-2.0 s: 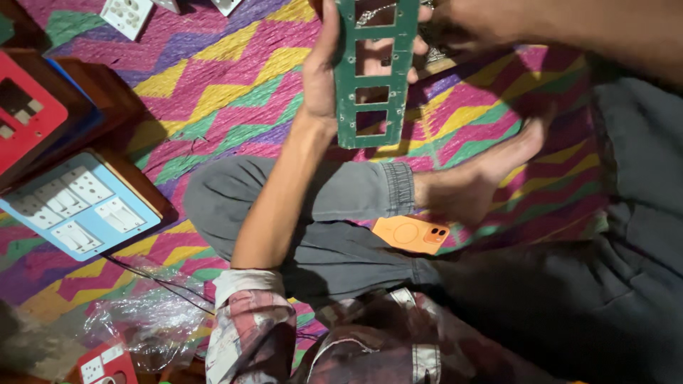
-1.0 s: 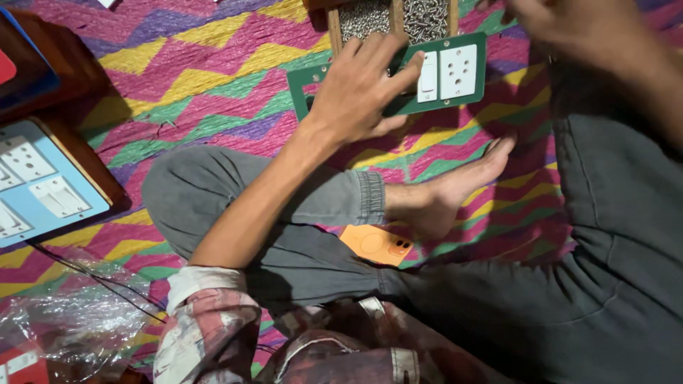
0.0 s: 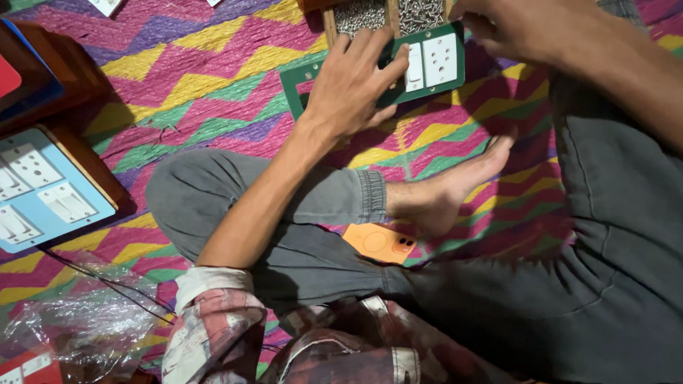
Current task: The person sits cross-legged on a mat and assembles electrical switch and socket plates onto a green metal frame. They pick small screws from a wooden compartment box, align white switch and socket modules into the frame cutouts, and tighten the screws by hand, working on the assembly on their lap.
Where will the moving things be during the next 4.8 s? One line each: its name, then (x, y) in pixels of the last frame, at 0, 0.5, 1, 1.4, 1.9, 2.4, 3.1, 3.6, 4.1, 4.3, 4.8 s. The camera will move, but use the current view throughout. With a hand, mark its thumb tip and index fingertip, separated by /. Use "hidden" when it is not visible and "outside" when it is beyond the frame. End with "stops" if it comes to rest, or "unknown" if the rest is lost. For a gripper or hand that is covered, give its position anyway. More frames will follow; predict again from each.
green switchboard plate: (374, 73) (384, 76) (374, 74) (374, 69) (374, 58) (373, 63) (354, 80) (292, 37) (311, 19) (302, 17) (321, 35)
small metal screw: hidden (443, 40) (434, 29) (434, 22) (430, 5) (423, 35) hidden hidden hidden hidden hidden
left hand: (389, 111)/(403, 48) (398, 112)/(416, 51) (390, 109)/(404, 46) (389, 110)/(403, 42) (391, 97)/(404, 25) (391, 97)/(409, 31) (373, 113)/(389, 54) (321, 17)/outside outside outside outside
right hand: (470, 29)/(455, 17) (462, 31)/(452, 27) (447, 16)/(439, 18) (446, 9)/(436, 17) outside/(439, 1) (432, 34)/(443, 15) (402, 51)/outside (478, 20)/(483, 9) (377, 49)/(373, 14) (367, 33)/(361, 17) (369, 49)/(369, 35)

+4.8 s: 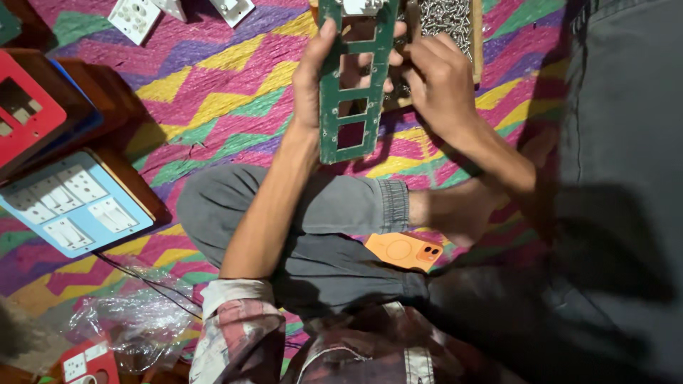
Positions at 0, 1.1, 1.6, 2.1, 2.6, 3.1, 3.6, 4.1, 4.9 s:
green switchboard plate: (356, 66) (373, 64) (393, 88) (394, 92) (394, 93) (397, 94) (398, 93) (399, 94) (392, 95)
left hand: (325, 24)/(384, 20) (356, 46)/(386, 28) (377, 59)/(417, 63) (379, 65)/(411, 71) (375, 64)/(415, 72) (377, 66)/(420, 78) (382, 62)/(423, 75) (374, 64)/(424, 80) (361, 65)/(415, 68)
right hand: (406, 69)/(406, 56) (435, 68)/(422, 62) (437, 69)/(443, 56) (428, 69)/(435, 56) (425, 68)/(434, 57) (426, 70)/(439, 59) (431, 72)/(438, 59) (423, 83)/(452, 63) (421, 83)/(442, 57)

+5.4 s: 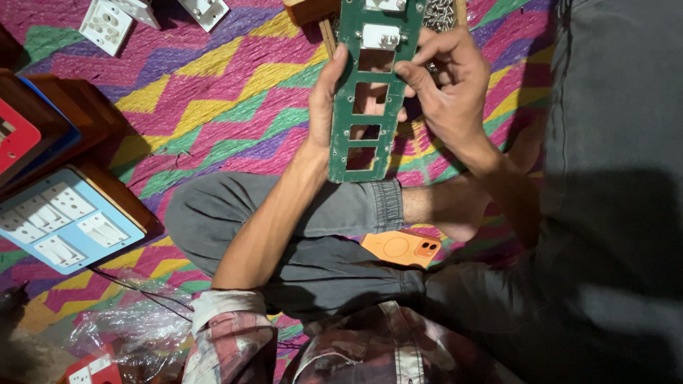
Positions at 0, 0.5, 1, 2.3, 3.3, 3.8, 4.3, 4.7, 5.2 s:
green switchboard plate: (372, 80) (373, 79) (371, 79) (426, 109) (408, 169) (417, 149) (408, 157) (394, 97) (383, 110)
white switch module: hidden hidden hidden hidden hidden hidden hidden (376, 84) (367, 118)
left hand: (335, 47)/(395, 51) (334, 47)/(395, 50) (334, 45)/(395, 48) (380, 93)/(386, 33) unknown
right hand: (399, 64)/(417, 46) (402, 65)/(421, 41) (395, 62)/(415, 58) (464, 60)/(437, 64) (422, 134)/(411, 134) (433, 120)/(420, 122) (454, 139)/(437, 128) (430, 118)/(423, 103) (420, 132)/(402, 127)

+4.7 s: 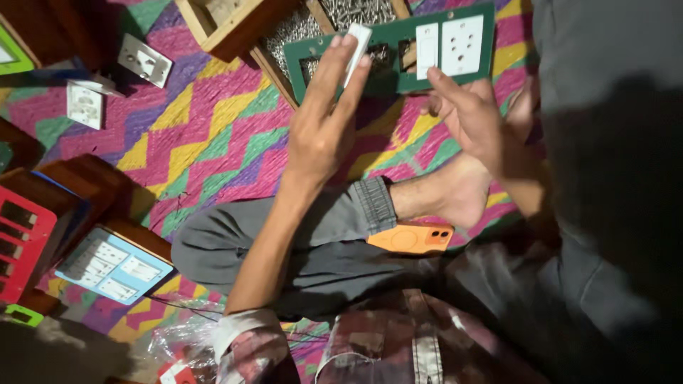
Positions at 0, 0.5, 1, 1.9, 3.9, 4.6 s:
green switchboard plate: (391, 58) (381, 77) (377, 79) (378, 76) (303, 157) (301, 154)
white switch module: (355, 51) (358, 92) (366, 100) (362, 88) (325, 152) (321, 146)
left hand: (353, 92)/(367, 59) (351, 121)/(362, 97) (359, 125)/(352, 122) (356, 112)/(329, 80) (316, 185)/(302, 127) (318, 179)/(294, 120)
right hand: (438, 70)/(426, 54) (428, 90)/(408, 90) (425, 94)/(406, 91) (425, 94)/(407, 93) (327, 67)/(317, 55) unknown

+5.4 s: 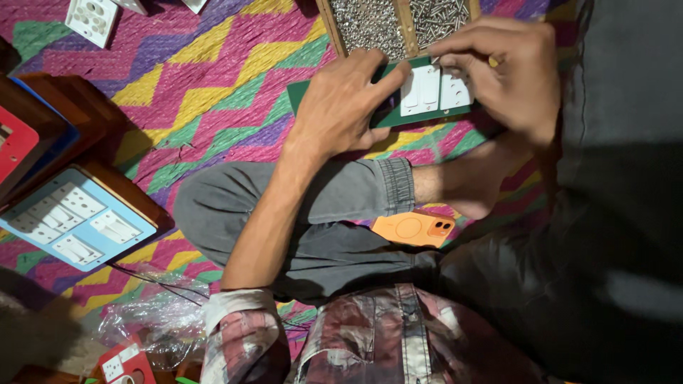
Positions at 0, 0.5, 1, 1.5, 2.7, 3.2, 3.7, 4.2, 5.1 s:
green switchboard plate: (382, 95) (379, 96) (378, 92) (378, 95) (378, 99) (379, 98) (379, 99) (382, 102) (306, 40)
white switch module: (411, 91) (409, 92) (405, 91) (402, 98) (400, 105) (404, 102) (405, 103) (408, 106) hidden
small metal screw: (434, 62) (418, 80) (412, 80) (410, 86) hidden hidden hidden hidden hidden
left hand: (387, 133)/(403, 69) (388, 131)/(399, 64) (382, 128)/(398, 58) (374, 115)/(400, 65) (381, 105)/(401, 68) (374, 117)/(402, 68) (380, 130)/(406, 66) (386, 132)/(409, 73) (310, 25)/outside
right hand: (455, 55)/(440, 48) (433, 76)/(435, 72) (422, 84)/(433, 78) (419, 89)/(433, 82) (412, 91)/(412, 63) (420, 85)/(418, 65) (418, 86)/(419, 62) (419, 83)/(421, 68) (409, 47)/(407, 30)

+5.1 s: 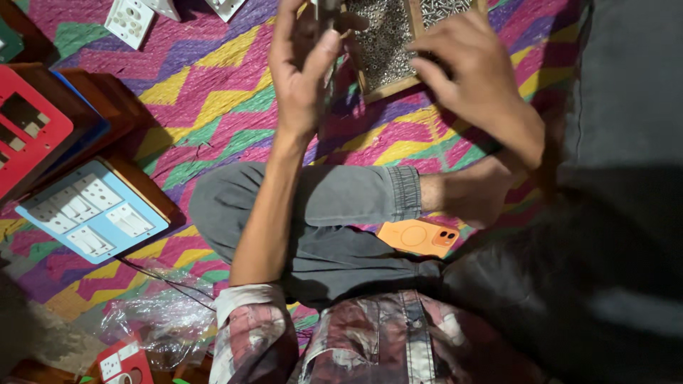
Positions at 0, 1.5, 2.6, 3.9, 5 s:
green switchboard plate: (329, 48) (393, 56) stops
left hand: (334, 35)/outside (368, 36)/(409, 42) (371, 36)/(418, 51) (359, 33)/(415, 36) (356, 34)/(415, 37)
right hand: (422, 60)/(422, 44) (434, 28)/(441, 18) (431, 37)/(440, 25) (419, 53)/(441, 20) (423, 54)/(446, 28)

